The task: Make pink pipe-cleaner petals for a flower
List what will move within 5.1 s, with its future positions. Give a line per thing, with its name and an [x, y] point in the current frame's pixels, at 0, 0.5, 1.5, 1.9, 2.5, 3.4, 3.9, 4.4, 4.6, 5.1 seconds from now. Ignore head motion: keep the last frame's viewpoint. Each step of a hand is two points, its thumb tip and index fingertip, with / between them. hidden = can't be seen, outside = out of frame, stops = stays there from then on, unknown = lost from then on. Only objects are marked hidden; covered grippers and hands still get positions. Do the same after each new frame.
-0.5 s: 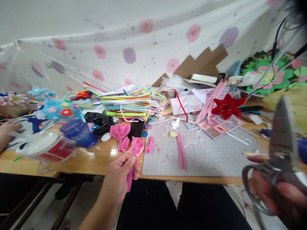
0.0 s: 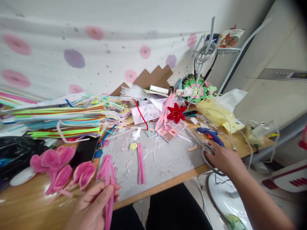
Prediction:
pink pipe cleaner: [110, 192] [113, 210] [120, 199] [134, 183] [128, 191] [126, 191] [123, 186] [123, 189] [122, 189] [124, 194]
pink pipe cleaner: hidden [104, 220] [88, 154] stops
left hand: [116, 188]/[112, 187] [117, 185]/[119, 193] [113, 173]/[117, 167] [117, 171]/[119, 177] [126, 180]/[130, 184] [124, 183]/[126, 190] [124, 180]/[125, 186] [124, 183]/[122, 192] [122, 182]/[120, 193] [120, 189]/[116, 203]

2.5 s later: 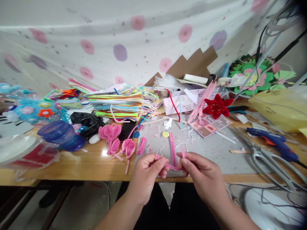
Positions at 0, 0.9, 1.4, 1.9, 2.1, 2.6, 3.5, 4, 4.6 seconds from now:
pink pipe cleaner: [172, 167] [169, 167] [166, 163] [166, 165] [165, 165] [166, 170] [179, 187] [181, 197] [179, 185]
left hand: [166, 159]/[168, 163] [163, 161]/[165, 167] [163, 158]/[164, 164] [163, 161]/[162, 167] [161, 159]/[160, 167] [160, 164]/[157, 174] [176, 188]/[172, 195] [181, 196]/[178, 203] [180, 193]/[174, 198]
right hand: [181, 159]/[176, 157] [175, 169]/[172, 179] [172, 169]/[164, 156] [171, 171]/[163, 159] [172, 169]/[164, 157] [174, 171]/[176, 179] [184, 192]/[175, 183] [186, 200]/[182, 195] [186, 171]/[188, 179]

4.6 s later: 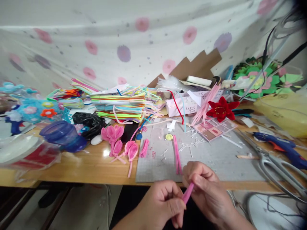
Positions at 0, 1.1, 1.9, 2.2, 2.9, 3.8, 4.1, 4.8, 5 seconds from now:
pink pipe cleaner: [188, 193] [152, 149] stops
pink pipe cleaner: [134, 134] hidden [178, 170] [178, 167] [176, 180] [169, 183] [169, 188] [162, 205] [163, 193]
left hand: [189, 202]/[181, 206] [132, 134]/[132, 136] [178, 162]/[176, 159] [177, 167]/[180, 171] [172, 173]/[172, 179] [166, 179]/[160, 191] [164, 180]/[161, 193] [149, 200]/[145, 217] [153, 194]/[153, 208]
right hand: [195, 178]/[196, 187] [187, 165]/[182, 164] [187, 184]/[180, 186] [187, 173]/[181, 174] [181, 183]/[173, 182] [177, 190]/[170, 177] [178, 191]/[180, 199] [174, 198]/[179, 207] [173, 190]/[174, 189]

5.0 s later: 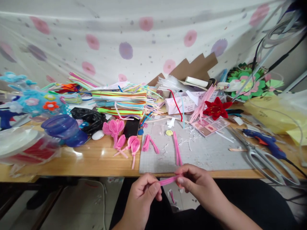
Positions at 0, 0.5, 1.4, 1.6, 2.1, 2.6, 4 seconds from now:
pink pipe cleaner: [168, 181] [185, 185] [177, 183] [166, 172] [153, 144] [152, 146] [152, 146]
pink pipe cleaner: [178, 148] [178, 148] [178, 148] [182, 151] [186, 157] [208, 139] [211, 164]
right hand: [177, 177]/[177, 178] [190, 184]/[191, 186] [190, 158]/[184, 161] [186, 158]/[183, 162] [189, 162]/[188, 168] [214, 148]/[211, 150] [219, 151]/[219, 152]

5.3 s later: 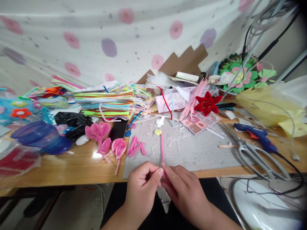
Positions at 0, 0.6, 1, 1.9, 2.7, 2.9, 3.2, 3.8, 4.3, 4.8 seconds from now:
pink pipe cleaner: [164, 174] [164, 176] [164, 177] [127, 145] stops
pink pipe cleaner: [162, 148] [162, 148] [162, 148] [164, 147] [170, 169] [167, 163] [167, 166] [164, 167] [163, 166] [160, 170]
left hand: [161, 168]/[159, 184] [158, 169]/[158, 186] [153, 167]/[151, 184] [131, 153]/[130, 148] [162, 158]/[166, 160] [166, 164]/[169, 166] [165, 164]/[167, 168] [163, 163]/[165, 170] [158, 162]/[161, 172] [152, 162]/[152, 174]
right hand: [164, 181]/[160, 165] [167, 180]/[164, 186] [165, 184]/[171, 188] [169, 158]/[164, 163] [183, 164]/[181, 167] [176, 165]/[173, 167] [174, 166]/[171, 169] [169, 172]/[164, 162] [170, 172]/[160, 162] [171, 172]/[168, 181]

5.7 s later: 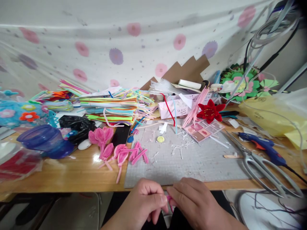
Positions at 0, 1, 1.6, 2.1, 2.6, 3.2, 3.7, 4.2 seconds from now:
pink pipe cleaner: [169, 199] [133, 152] stops
long pale pink pipe cleaner: hidden hidden [195, 105] [150, 120] [156, 176] [185, 224] outside [180, 225]
left hand: [167, 197]/[166, 214] [133, 157]/[125, 170] unknown
right hand: [176, 200]/[167, 195] [196, 129]/[195, 132] [194, 106]/[196, 107] [177, 170]/[169, 168] [196, 229]/outside [191, 167]/[188, 170] [182, 173]/[183, 174] [177, 170]/[181, 172]

